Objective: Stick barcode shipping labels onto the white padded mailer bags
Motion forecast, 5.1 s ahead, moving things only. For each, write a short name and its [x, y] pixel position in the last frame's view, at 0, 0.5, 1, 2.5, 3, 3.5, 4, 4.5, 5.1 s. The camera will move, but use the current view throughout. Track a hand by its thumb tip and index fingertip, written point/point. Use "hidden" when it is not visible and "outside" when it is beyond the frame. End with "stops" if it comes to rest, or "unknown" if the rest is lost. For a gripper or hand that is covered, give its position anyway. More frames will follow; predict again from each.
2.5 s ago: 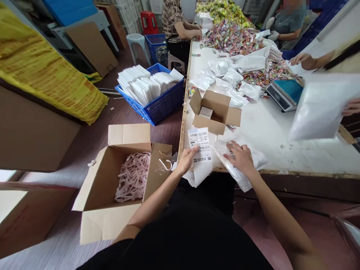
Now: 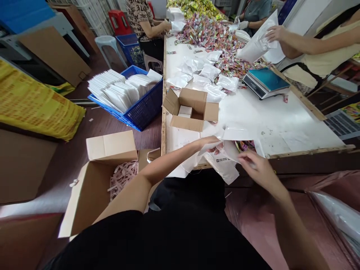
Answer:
white padded mailer bag: [242, 146] [242, 155] [241, 149] [236, 149] stops
white label backing sheet: [188, 164] [188, 165] [182, 161] [203, 164] [204, 180] [200, 169] [177, 159] [179, 159] [161, 156]
barcode shipping label: hidden hidden hidden [225, 147] [211, 172] [260, 132] [245, 135] [240, 140] [239, 139]
thin adhesive liner strip: hidden [229, 165] [297, 162] hidden hidden hidden hidden hidden hidden
left hand: [223, 147]/[220, 152] [223, 152]/[215, 163] [215, 145]/[227, 131] [208, 162]/[205, 164] [206, 182]/[195, 185] [184, 175]/[183, 180] [168, 168]/[164, 174] [171, 168]/[167, 174] [157, 169]/[158, 169]
right hand: [240, 163]/[236, 161] [229, 170]/[231, 174] [321, 129]/[319, 124] [232, 144]/[247, 128] [206, 173]/[201, 159] [274, 128]/[264, 129] [256, 137]/[250, 130] [242, 142]/[238, 134] [234, 154]/[238, 144]

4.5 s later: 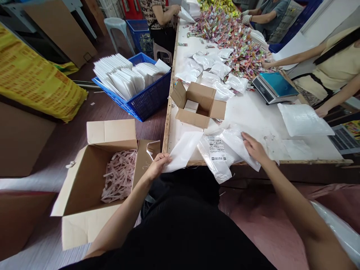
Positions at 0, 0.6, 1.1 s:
white label backing sheet: [181, 151] [164, 147] [128, 157]
left hand: [173, 160]/[168, 166] [158, 159]/[159, 159] [124, 159]/[124, 161]
right hand: [245, 143]/[242, 135] [235, 155]/[239, 145] [247, 161]/[250, 154]

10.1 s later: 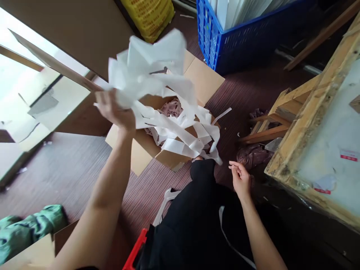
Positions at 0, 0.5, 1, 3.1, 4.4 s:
bunch of white backing paper strips: [155, 83] [184, 133] [180, 133] [161, 119] [161, 119]
left hand: [130, 101]/[125, 91] [180, 145]/[177, 134] [198, 141]/[199, 142] [174, 210]/[177, 213] [193, 190]/[197, 187]
right hand: [231, 165]/[229, 162] [212, 145]/[221, 139] [191, 153]/[188, 149] outside/[239, 253] outside

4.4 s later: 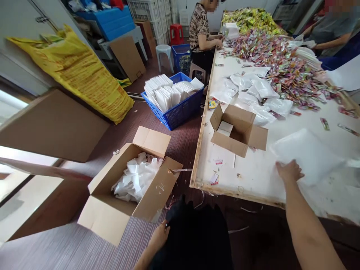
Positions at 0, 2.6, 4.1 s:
left hand: [167, 228]/[172, 224] outside unknown

